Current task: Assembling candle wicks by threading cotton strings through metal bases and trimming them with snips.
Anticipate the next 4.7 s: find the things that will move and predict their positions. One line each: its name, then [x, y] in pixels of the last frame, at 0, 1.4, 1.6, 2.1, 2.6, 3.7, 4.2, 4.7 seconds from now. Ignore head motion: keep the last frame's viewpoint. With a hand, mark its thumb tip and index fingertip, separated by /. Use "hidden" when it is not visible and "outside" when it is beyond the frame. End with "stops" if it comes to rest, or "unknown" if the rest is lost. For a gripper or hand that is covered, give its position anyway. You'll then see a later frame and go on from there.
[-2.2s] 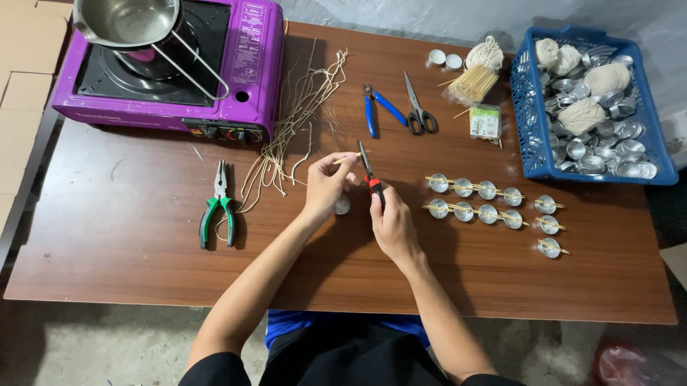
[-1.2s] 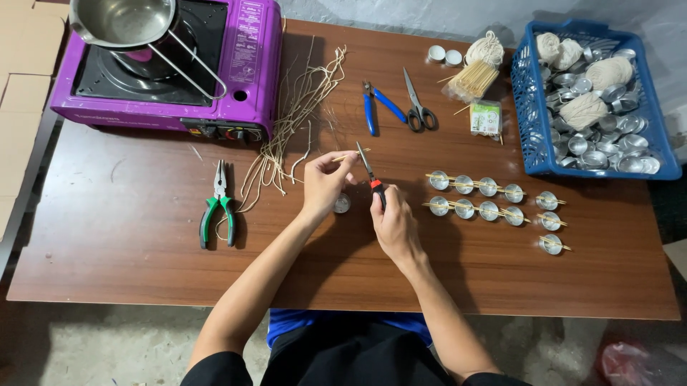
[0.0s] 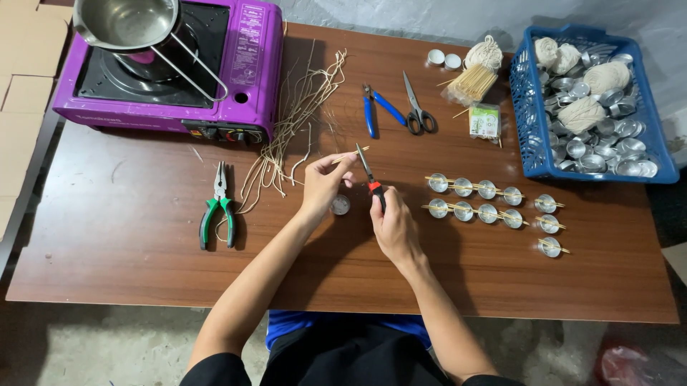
red and black pliers: [374, 184] [374, 186] [375, 185] [373, 184] [373, 184] [463, 126] [450, 122] [453, 124]
wooden wick-holder sticks: [351, 154] [350, 157] [350, 156] [351, 155] [351, 156] [320, 149] [327, 144] [364, 164]
left hand: [357, 156]/[355, 152] [357, 156]/[356, 154] [358, 156]/[355, 153] [357, 153]/[356, 152] [355, 154]/[355, 153] [323, 146]/[322, 152] [332, 147]/[333, 142] [365, 175]/[354, 158]
right hand: [373, 195]/[379, 201] [379, 199]/[379, 200] [378, 199]/[379, 200] [376, 198]/[378, 198] [374, 198]/[377, 200] [457, 143]/[468, 145] [442, 138]/[459, 133] [368, 173]/[368, 161]

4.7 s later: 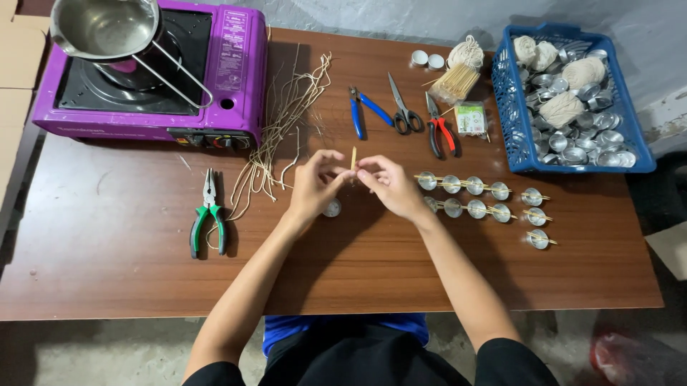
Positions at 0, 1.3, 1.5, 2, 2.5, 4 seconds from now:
wooden wick-holder sticks: [353, 164] [372, 169] [369, 172] [366, 172] [360, 168] [364, 178]
left hand: [355, 175]/[343, 159] [358, 165]/[358, 164] [361, 167]/[360, 163] [358, 167]/[354, 160] [358, 174]/[343, 160] [367, 181]/[364, 170]
right hand: [358, 173]/[357, 161] [375, 177]/[376, 172] [371, 179]/[373, 174] [369, 180]/[370, 175] [368, 178]/[369, 164] [364, 179]/[366, 177]

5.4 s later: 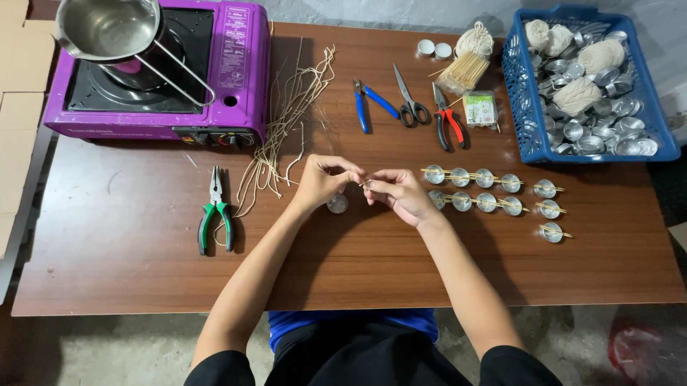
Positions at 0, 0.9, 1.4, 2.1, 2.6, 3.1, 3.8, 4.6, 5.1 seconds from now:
wooden wick-holder sticks: [365, 184] [368, 176] [374, 184] [373, 168] [374, 171] [376, 170] [363, 167] [342, 190] [339, 203]
left hand: [367, 178]/[365, 174] [368, 171]/[365, 166] [372, 171]/[369, 165] [368, 163]/[365, 163] [374, 170]/[370, 171] [377, 170]/[375, 175] [354, 173]/[354, 164] [326, 197]/[329, 191] [327, 210]/[328, 203]
right hand: [369, 185]/[366, 180] [367, 175]/[365, 173] [371, 174]/[366, 174] [373, 168]/[373, 166] [375, 170]/[378, 169] [379, 168]/[379, 167] [371, 169]/[373, 163] [353, 189]/[351, 189] [352, 203]/[351, 198]

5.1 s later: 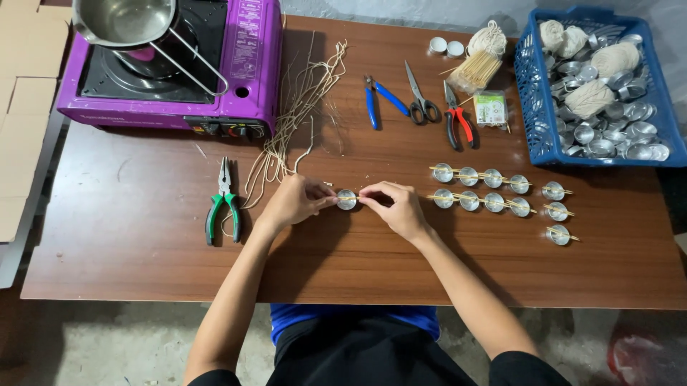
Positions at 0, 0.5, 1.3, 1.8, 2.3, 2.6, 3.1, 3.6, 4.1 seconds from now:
wooden wick-holder sticks: [347, 198] [348, 200] [348, 199] [348, 199] [356, 200] [401, 196] [517, 189] [518, 193] [532, 214]
aluminium tealight cup: [346, 199] [346, 199] [346, 199] [346, 199] [354, 201] [401, 198] [516, 191] [517, 195] [531, 215]
left hand: [334, 204]/[335, 198] [333, 209]/[334, 199] [331, 213]/[332, 195] [328, 215]/[325, 199] [329, 213]/[325, 197] [324, 203]/[319, 188] [335, 195]/[331, 182] [398, 199]/[398, 191] [403, 194]/[402, 189]
right hand: [360, 199]/[359, 193] [360, 200]/[359, 194] [359, 211]/[363, 185] [346, 217]/[349, 189] [351, 213]/[355, 192] [396, 211]/[400, 187] [510, 206]/[518, 184] [509, 206]/[521, 188] [527, 206]/[550, 181]

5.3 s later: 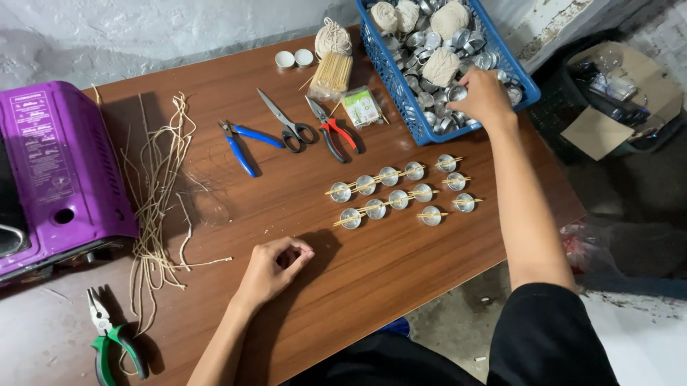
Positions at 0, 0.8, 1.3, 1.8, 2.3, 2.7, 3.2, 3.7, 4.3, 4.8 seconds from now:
aluminium tealight cup: hidden hidden hidden [451, 93] [383, 135] [274, 252] [259, 273] [262, 273] [265, 273] [268, 274]
left hand: [310, 253]/[309, 255] [312, 256]/[310, 258] [312, 257]/[310, 258] [310, 259]/[310, 256] [266, 255]/[263, 248] [215, 259]/[207, 247] [199, 258]/[186, 255] [209, 277]/[202, 270] [149, 289]/[140, 276] [208, 270]/[203, 262]
right hand: [447, 107]/[461, 87] [465, 95]/[459, 63] [457, 99]/[459, 83] [450, 99]/[451, 98] [391, 137]/[390, 130] [278, 250]/[271, 244] [254, 280]/[249, 261] [260, 287]/[252, 264] [262, 288]/[256, 262] [370, 152]/[371, 147]

